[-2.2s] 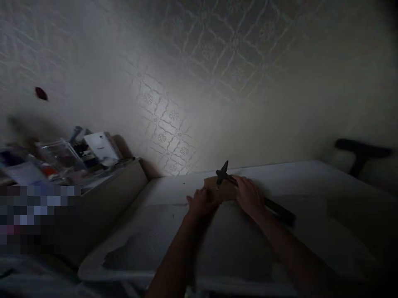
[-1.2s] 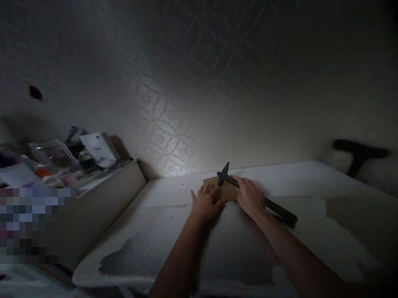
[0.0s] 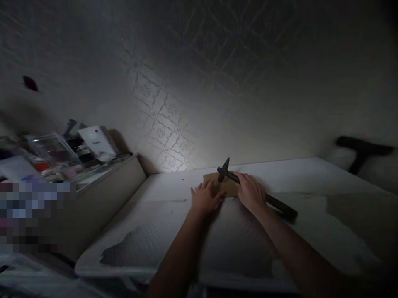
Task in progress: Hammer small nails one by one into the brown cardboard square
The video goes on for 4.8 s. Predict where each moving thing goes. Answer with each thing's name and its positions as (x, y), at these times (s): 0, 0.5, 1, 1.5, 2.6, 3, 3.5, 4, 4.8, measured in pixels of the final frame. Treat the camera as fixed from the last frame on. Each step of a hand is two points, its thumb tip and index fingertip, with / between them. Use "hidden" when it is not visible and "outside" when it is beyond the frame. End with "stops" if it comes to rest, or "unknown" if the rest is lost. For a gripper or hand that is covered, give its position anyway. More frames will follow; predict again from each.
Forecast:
left hand: (224, 193)/(214, 181) (219, 194)/(204, 187) stops

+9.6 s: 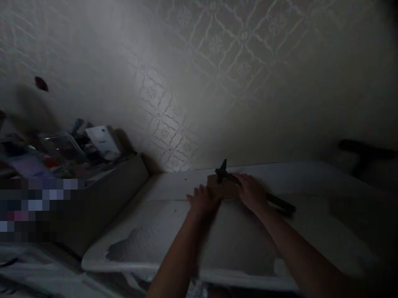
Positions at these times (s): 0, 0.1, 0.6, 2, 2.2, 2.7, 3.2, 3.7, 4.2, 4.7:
dark long-handled hammer: (253, 190) (253, 189) (254, 190) (261, 189) (273, 192) (277, 194) (278, 198) stops
left hand: (223, 195)/(208, 188) (223, 196)/(209, 188) (222, 195)/(209, 188) (222, 196)/(209, 188) (222, 196)/(208, 188) (223, 196)/(209, 188) (212, 188)/(209, 190) (201, 187)/(199, 182) (187, 184)/(190, 184) (194, 179)/(195, 177)
right hand: (240, 185)/(232, 177) (240, 185)/(231, 177) (241, 185)/(232, 177) (247, 182)/(241, 174) (260, 183)/(256, 176) (263, 185)/(261, 181) (248, 181)/(245, 175) (230, 190)/(228, 185) stops

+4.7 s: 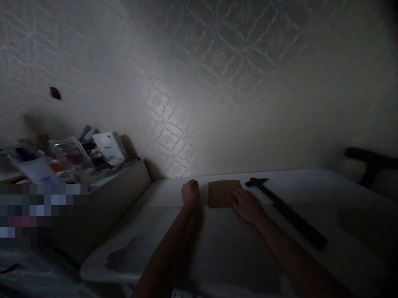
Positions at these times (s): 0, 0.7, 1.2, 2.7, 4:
dark long-handled hammer: (284, 209) (284, 209) (284, 209) (281, 207) (263, 203)
left hand: (197, 186)/(197, 183) (225, 189)/(225, 186) (225, 191)/(225, 188) (227, 209)/(213, 195) (230, 201)/(212, 190)
right hand: (232, 198)/(231, 192) (232, 199)/(229, 192) (232, 199)/(230, 192) (263, 196)/(265, 188) (249, 195)/(243, 184)

